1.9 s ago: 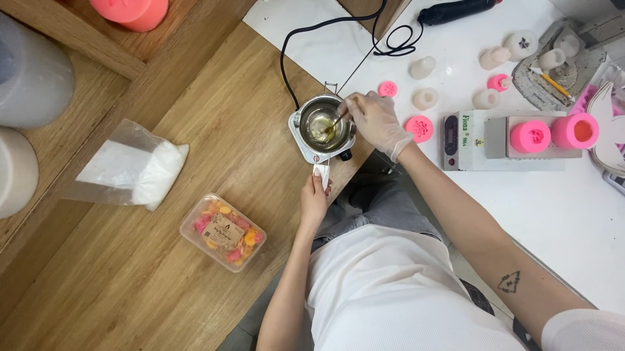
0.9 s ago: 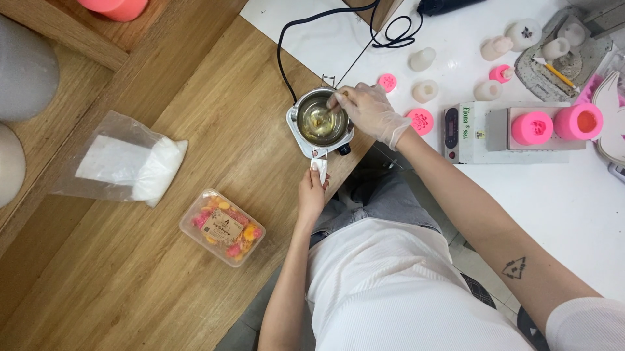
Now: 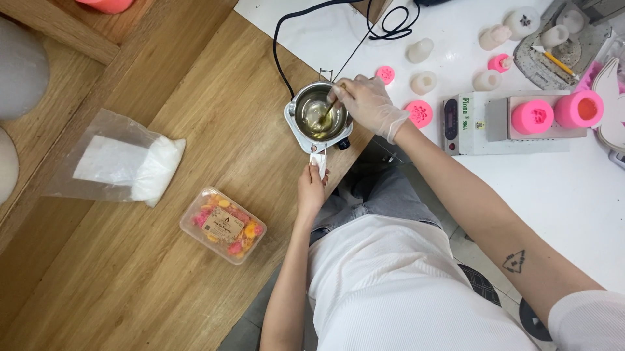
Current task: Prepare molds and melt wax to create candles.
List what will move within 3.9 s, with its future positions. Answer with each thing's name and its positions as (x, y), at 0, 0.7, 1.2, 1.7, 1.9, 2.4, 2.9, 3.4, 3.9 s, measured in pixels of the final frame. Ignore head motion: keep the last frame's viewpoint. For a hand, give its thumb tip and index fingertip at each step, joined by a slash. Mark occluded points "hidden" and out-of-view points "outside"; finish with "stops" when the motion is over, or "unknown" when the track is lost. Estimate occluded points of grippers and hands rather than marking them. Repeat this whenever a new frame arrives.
gold spoon: (329, 108) (328, 100) (325, 114) (332, 98) (332, 104) (328, 102) (329, 111) (339, 108) (351, 123)
left hand: (314, 162)/(325, 171) (312, 162)/(323, 170) (312, 162)/(323, 169) (312, 164)/(322, 168) (313, 163)/(323, 172) (313, 163)/(323, 171) (312, 164)/(323, 172) (314, 162)/(325, 170) (322, 163)/(337, 175)
right hand: (338, 88)/(334, 98) (338, 87)/(335, 97) (337, 89)/(333, 100) (339, 87)/(335, 97) (337, 88)/(333, 101) (340, 88)/(336, 98) (340, 86)/(337, 98) (351, 94)/(347, 102) (362, 127)/(359, 120)

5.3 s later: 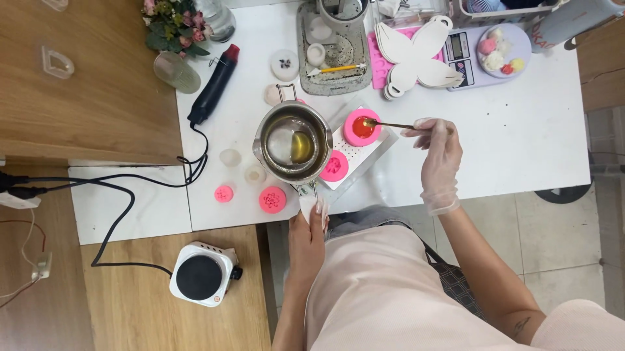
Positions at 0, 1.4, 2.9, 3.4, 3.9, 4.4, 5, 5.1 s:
steel melting pot: (293, 143) (311, 135) (293, 155) (218, 245) (196, 309) (189, 310) (177, 283) (175, 279)
gold spoon: (393, 125) (390, 133) (324, 159) (258, 212) (239, 268) (211, 253) stops
folded white tissue: (311, 206) (322, 197) (312, 221) (259, 292) (241, 345) (234, 346) (225, 313) (224, 306)
medium pink flower mold: (334, 166) (334, 166) (334, 166) (334, 166) (334, 166) (334, 166) (317, 165) (306, 161)
left hand: (314, 209)/(320, 206) (327, 198)/(331, 199) (311, 226)/(314, 217) (259, 295)/(274, 295) (242, 346)/(258, 345) (235, 347)/(250, 342) (228, 313)/(243, 307) (229, 306)/(244, 300)
right hand: (443, 122)/(424, 127) (431, 117)/(412, 126) (334, 165)/(326, 167) (231, 237)/(231, 240) (215, 304)/(212, 297) (312, 220)/(291, 201) (320, 184)/(299, 160) (303, 184)/(285, 156)

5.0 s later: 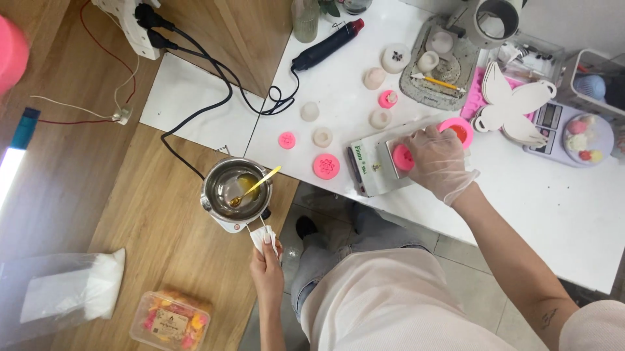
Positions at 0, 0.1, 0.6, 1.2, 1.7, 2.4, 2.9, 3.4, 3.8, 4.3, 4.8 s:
steel melting pot: (237, 190) (236, 186) (238, 190) (240, 173) (295, 145) (342, 143) (345, 140) (377, 142) (379, 150) (379, 154) (373, 145)
folded white tissue: (263, 239) (264, 233) (274, 235) (270, 223) (305, 203) (343, 205) (349, 201) (374, 204) (376, 214) (376, 217) (370, 208)
medium pink flower mold: (404, 157) (398, 147) (327, 101) (343, 114) stops
translucent white silicone mold: (322, 137) (322, 137) (322, 137) (324, 130) (427, 147) (468, 179) (442, 165) (449, 165) (458, 164) (444, 164) (450, 151)
left hand: (266, 240)/(279, 243) (269, 235)/(282, 238) (275, 233)/(288, 238) (272, 224)/(285, 226) (308, 204)/(316, 217) (348, 206)/(353, 218) (353, 201)/(359, 215) (380, 204)/(382, 217) (382, 215)/(385, 222) (381, 218)/(383, 225) (374, 211)/(372, 217)
right hand: (412, 169)/(406, 139) (401, 161)/(399, 129) (336, 103)/(332, 92) (326, 128)/(327, 119) (422, 166)/(446, 125) (462, 195)/(497, 157) (435, 182)/(456, 149) (439, 183)/(464, 147) (488, 172)/(509, 162) (420, 180)/(446, 155) (423, 175)/(452, 146)

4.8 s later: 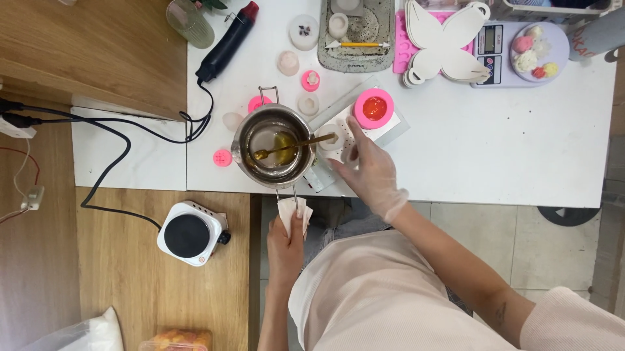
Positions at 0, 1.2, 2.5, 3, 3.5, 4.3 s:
steel melting pot: (274, 146) (292, 137) (300, 136) (300, 135) (301, 135) (305, 135)
gold spoon: (294, 145) (334, 107) (348, 101) (346, 100) (349, 99) (359, 100)
folded white tissue: (294, 213) (304, 203) stops
left hand: (297, 216)/(301, 220) (305, 206)/(305, 207) (303, 202)/(298, 207) stops
right hand: (332, 163)/(351, 122) (363, 94)/(345, 95) (371, 97)/(355, 92) (372, 96)/(353, 92) (375, 96)/(357, 92) (380, 98)/(362, 92)

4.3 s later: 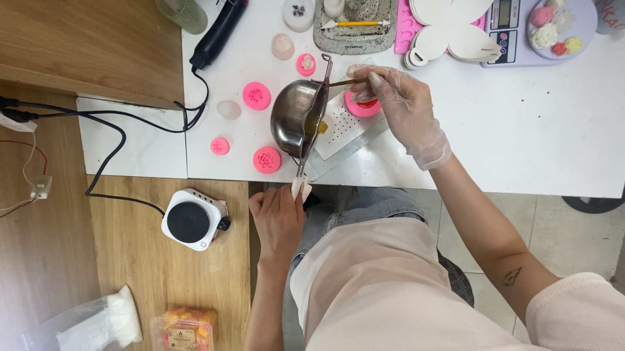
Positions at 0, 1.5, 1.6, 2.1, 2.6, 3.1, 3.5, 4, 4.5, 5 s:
steel melting pot: (300, 119) (311, 120) (311, 120) (311, 121) (307, 121) (302, 118) (302, 118) (295, 117) (287, 113) (224, 160)
gold spoon: (344, 83) (356, 88) (356, 88) (358, 89) (349, 100) (344, 95) (348, 88) (371, 91) (356, 101) (263, 118)
folded white tissue: (301, 188) (301, 189) (302, 189) (302, 189) (301, 189) (299, 189) (299, 189) (299, 187) (299, 186) (255, 218)
left hand: (298, 193)/(292, 193) (301, 190)/(293, 192) (301, 190)/(293, 192) (301, 192)/(293, 191) (300, 192)/(293, 193) (300, 192)/(292, 193) (301, 190)/(292, 191) (297, 190)/(293, 193) (298, 191)/(299, 191) (254, 216)/(271, 219)
right hand: (374, 78)/(355, 71) (382, 83)/(365, 76) (383, 83)/(365, 76) (383, 82)/(365, 78) (377, 79)/(361, 82) (374, 84)/(356, 83) (383, 79)/(366, 79) (414, 67)/(393, 75) (397, 71)/(378, 81) (285, 110)/(270, 114)

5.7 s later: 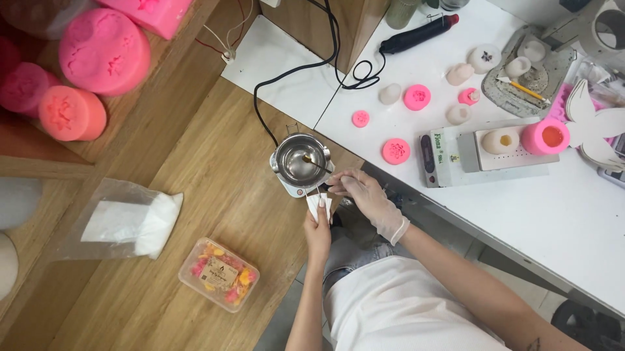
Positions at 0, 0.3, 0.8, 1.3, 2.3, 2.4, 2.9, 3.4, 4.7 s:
gold spoon: (320, 167) (316, 179) (313, 175) (313, 175) (313, 175) (313, 175) hidden hidden hidden
folded white tissue: (318, 205) (318, 207) (263, 207) (359, 194) (551, 158) (549, 156) (559, 108) (544, 88) outside
large pink cylindrical mold: (546, 137) (546, 137) (546, 137) (546, 137) (558, 161) (558, 159) stops
perforated metal box: (510, 151) (510, 151) (510, 151) (510, 151) (532, 175) (529, 174) (527, 161) stops
left hand: (321, 205)/(329, 208) (311, 208)/(322, 205) (267, 216)/(261, 201) (362, 192)/(360, 187) (553, 168)/(562, 143) (552, 167)/(564, 139) (575, 130)/(576, 102) (558, 100)/(556, 89) outside
right hand: (347, 179)/(337, 180) (333, 191)/(324, 189) (383, 205)/(378, 191) (522, 203)/(557, 179) (569, 173)/(606, 139) (569, 172)/(607, 138) (613, 177)/outside (602, 76)/(587, 81) (621, 243)/(606, 248)

